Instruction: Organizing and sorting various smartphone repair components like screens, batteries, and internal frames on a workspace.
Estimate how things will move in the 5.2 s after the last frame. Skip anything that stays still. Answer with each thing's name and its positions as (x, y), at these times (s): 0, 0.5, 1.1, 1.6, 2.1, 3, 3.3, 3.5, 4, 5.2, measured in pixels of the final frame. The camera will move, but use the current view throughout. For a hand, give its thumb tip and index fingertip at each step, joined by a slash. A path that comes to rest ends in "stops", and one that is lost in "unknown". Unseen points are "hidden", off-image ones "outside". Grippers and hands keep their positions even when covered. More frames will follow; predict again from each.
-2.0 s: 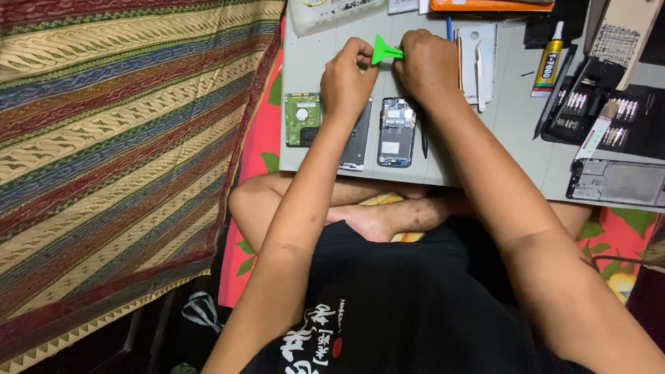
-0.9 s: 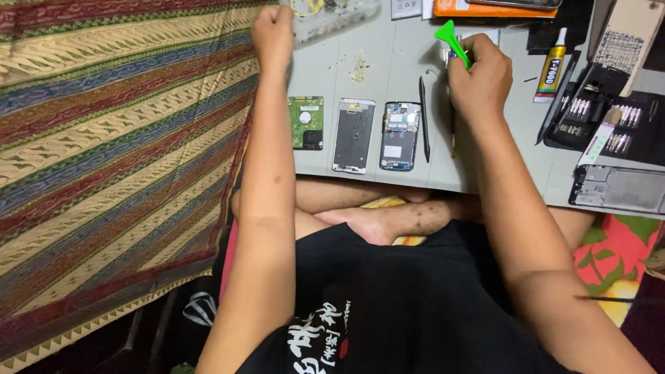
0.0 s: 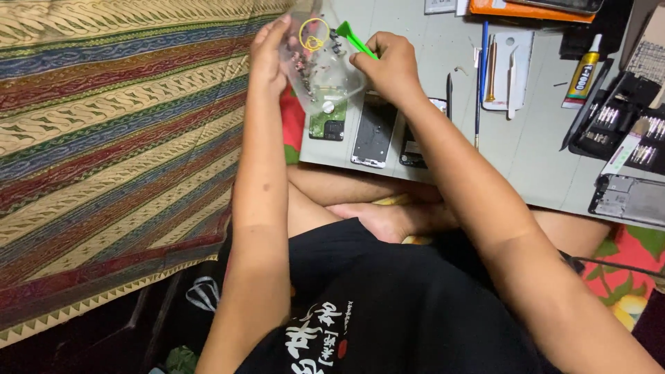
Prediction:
green plastic pry tool: (355, 41) (372, 34) (452, 38) (449, 47) (449, 55) (367, 42) (365, 42) (360, 39) (356, 42) (440, 65)
clear plastic parts container: (320, 56) (335, 38) (289, 29) (288, 38) (295, 44) stops
left hand: (285, 20)/(287, 18) (305, 36)/(313, 23) (250, 27)/(266, 17) (252, 31)/(261, 28) (261, 36)/(271, 33) (263, 35)/(274, 31) (256, 38)/(268, 31) (258, 39)/(270, 33) (257, 36)/(270, 30) (260, 40)/(271, 34)
right hand: (357, 58)/(369, 62) (372, 48)/(379, 56) (473, 55)/(470, 39) (474, 59)/(470, 48) (474, 63)/(466, 56) (392, 45)/(380, 42) (390, 48)/(381, 41) (384, 45)/(375, 39) (380, 46)/(371, 42) (468, 72)/(460, 63)

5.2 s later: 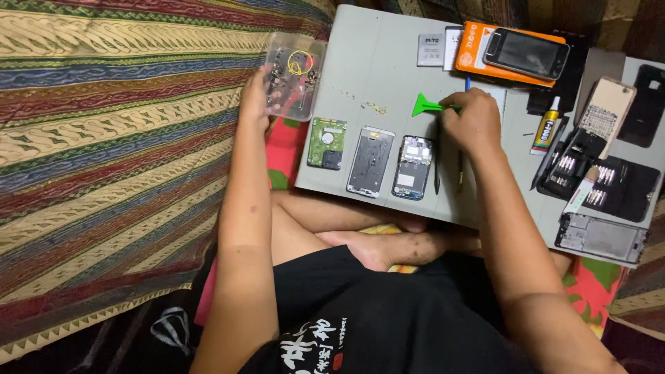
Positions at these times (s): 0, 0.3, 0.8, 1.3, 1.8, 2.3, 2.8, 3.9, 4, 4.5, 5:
green plastic pry tool: (428, 105) (408, 107) (361, 97) (329, 86) (360, 79) (436, 85) (350, 77) (319, 85) (312, 80) (400, 71) (364, 76)
pile of tiny screws and parts: (374, 107) (374, 107) (346, 98) (312, 84) (309, 89) (307, 94) (311, 95) hidden hidden (309, 99) (308, 98)
right hand: (453, 113)/(445, 105) (435, 113)/(424, 105) (385, 104)/(377, 97) (350, 90)/(343, 85) (385, 85)/(377, 76) (467, 95)/(451, 83) (374, 81)/(364, 76) (337, 90)/(332, 86) (335, 88)/(326, 81) (425, 78)/(417, 69) (379, 79)/(381, 74)

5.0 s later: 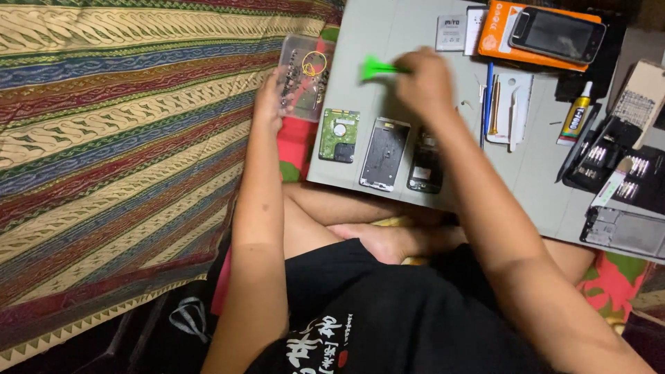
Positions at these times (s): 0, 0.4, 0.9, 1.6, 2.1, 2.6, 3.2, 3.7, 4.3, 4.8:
green plastic pry tool: (378, 69) (472, 85) (411, 77) (412, 89) (349, 87) (369, 85) (325, 78) (476, 95) (572, 69) (523, 24)
clear plastic parts container: (304, 78) (307, 80) (303, 81) (301, 80) (299, 80) (295, 81) (297, 79) (323, 37) (377, 28) (382, 25)
pile of tiny screws and parts: (319, 91) (320, 90) hidden hidden hidden hidden hidden (340, 47) (374, 36) (377, 37)
orange box with black smartphone: (541, 36) (541, 36) (541, 36) (541, 36) (541, 36) (541, 36) (541, 36) (541, 36) (541, 36) (516, 33)
left hand: (274, 71)/(288, 66) (275, 71)/(288, 66) (274, 74)/(285, 68) (274, 74)/(286, 67) (272, 73)/(285, 68) (272, 77)/(286, 71) (274, 78)/(285, 70) (293, 33)/(300, 32) (328, 26)/(329, 33) (311, 27)/(319, 27)
right hand: (394, 71)/(396, 66) (500, 93)/(493, 84) (437, 79)/(429, 73) (435, 87)/(432, 81) (371, 87)/(365, 84) (391, 81)/(389, 83) (349, 82)/(342, 78) (481, 110)/(487, 104) (563, 79)/(579, 61) (522, 64)/(543, 32)

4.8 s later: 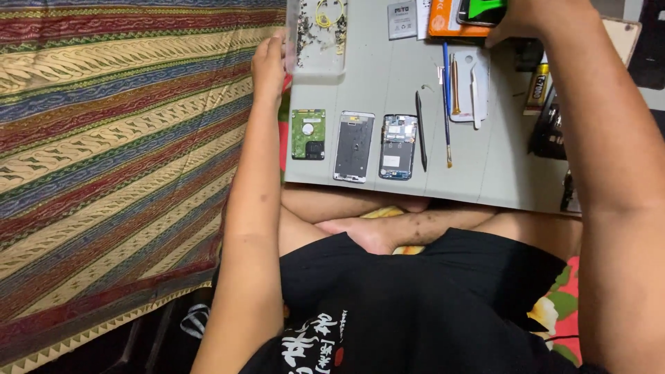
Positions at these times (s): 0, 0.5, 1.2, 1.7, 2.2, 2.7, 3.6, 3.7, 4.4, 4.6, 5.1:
green plastic pry tool: (486, 5) (486, 10) (442, 35) (390, 76) (353, 35) (343, 42) (421, 13) (419, 16) (410, 31) (413, 30) (421, 26)
clear plastic parts container: (318, 33) (308, 43) (308, 43) (308, 43) hidden hidden (323, 70) (331, 53) (353, 38) (355, 33) (347, 3)
orange box with black smartphone: (473, 17) (474, 16) (427, 36) (369, 87) (314, 37) (316, 37) (318, 28) (327, 24) (341, 16) (343, 11) (338, 17)
white phone battery: (423, 18) (423, 18) (423, 18) (423, 18) (423, 18) (423, 18) (423, 18) (423, 15) (422, 5) (426, 3) (425, 9)
gold phone battery: hidden hidden hidden (460, 21) (460, 21) (460, 21) (471, 5) (470, 5) (463, 9) (467, 9) (471, 16)
left hand: (275, 39)/(285, 38) (274, 36)/(283, 37) (347, 38)/(343, 12) (354, 88)/(360, 81) (302, 36)/(296, 29) (308, 40)/(295, 35) (334, 55)/(291, 11) (331, 60)/(302, 7) (318, 51)/(324, 6) (317, 45)/outside (333, 53)/outside
right hand: (490, 46)/(508, 11) (486, 53)/(507, 6) (466, 64)/(462, 17) (412, 85)/(384, 25) (336, 54)/(342, 41) (337, 58)/(340, 55) (427, 25)/(433, 10) (430, 30)/(428, 7) (419, 39)/(422, 20) (421, 38)/(427, 18) (424, 44)/(436, 21)

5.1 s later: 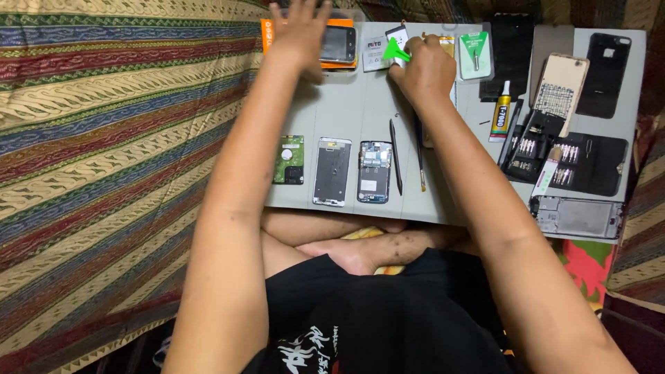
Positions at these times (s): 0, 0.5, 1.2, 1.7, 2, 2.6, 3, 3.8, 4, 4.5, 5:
green plastic pry tool: (396, 52) (393, 53) (429, 51) (423, 49) (464, 54) (449, 118) (446, 118) (400, 182) (398, 177) (412, 172) (488, 161)
white phone cover with screwdriver and tweezers: (436, 126) (436, 126) (436, 126) (436, 126) (436, 126) (448, 107) (452, 112) (465, 139) stops
black spudger stick: (396, 157) (396, 157) (396, 157) (396, 157) (396, 157) (396, 157) (396, 157) (400, 154) (397, 154) (413, 146) (484, 140)
thin blue paintbrush: (420, 154) (420, 154) (420, 154) (420, 154) (420, 154) (420, 154) (420, 154) (423, 141) (421, 141) (415, 139) (420, 146)
left hand: (310, 78)/(326, 1) (368, 53)/(376, 44) (395, 64)/(406, 42) (396, 66)/(404, 43) (404, 91)/(415, 59) (377, 218)/(377, 205) (408, 211)/(412, 198) (342, 182)/(325, 167) (340, 184)/(330, 173) (352, 190)/(323, 164) (352, 196)/(307, 167)
right hand: (399, 69)/(410, 48) (399, 66)/(409, 49) (427, 62)/(459, 39) (424, 59)/(448, 40) (465, 68)/(477, 51) (443, 131)/(462, 109) (437, 129)/(461, 114) (401, 180)/(407, 171) (405, 179)/(408, 170) (421, 174)/(424, 162) (487, 165)/(490, 151)

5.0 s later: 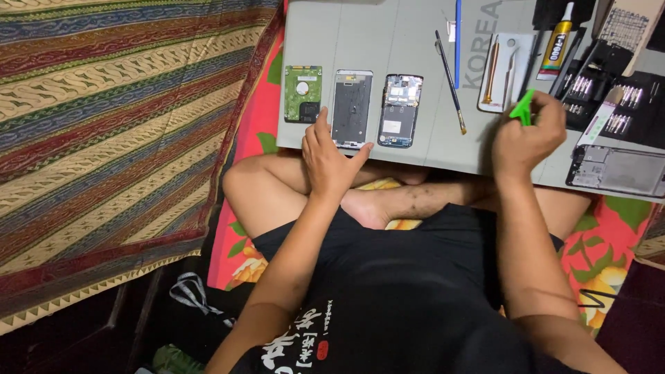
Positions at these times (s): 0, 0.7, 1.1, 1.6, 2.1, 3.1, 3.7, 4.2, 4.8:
green plastic pry tool: (524, 108) (537, 112) (545, 115) (586, 124) (557, 115) (512, 127) (552, 117) (588, 125) (567, 115)
white phone cover with screwdriver and tweezers: (505, 73) (505, 73) (505, 73) (505, 73) (505, 73) (505, 73) (505, 73) (505, 73) (508, 59)
black spudger stick: (529, 68) (552, 56) (558, 64) (565, 80) (541, 62) (489, 86) (525, 85) (586, 107) (562, 108)
silver-edged phone screen panel: (351, 109) (347, 96) (348, 94) (355, 86) (356, 74) stops
hard drive with green circuit board: (302, 95) (302, 95) (302, 95) (302, 95) (302, 95) (278, 38) (308, 43) (304, 29) (304, 29)
left hand: (369, 144)/(323, 109) (362, 135)/(321, 106) (364, 131)/(323, 103) (372, 124)/(331, 95) (322, 117)/(267, 103) (285, 40)/(286, 51) (322, 57)/(296, 43) (454, 122)/(453, 115) (498, 73)/(487, 46)
right hand: (522, 113)/(528, 97) (534, 117)/(541, 101) (535, 114)/(546, 103) (561, 120)/(569, 106) (521, 112)/(527, 102) (482, 132)/(485, 124) (518, 122)/(518, 111) (549, 139)/(550, 121) (540, 128)/(535, 126)

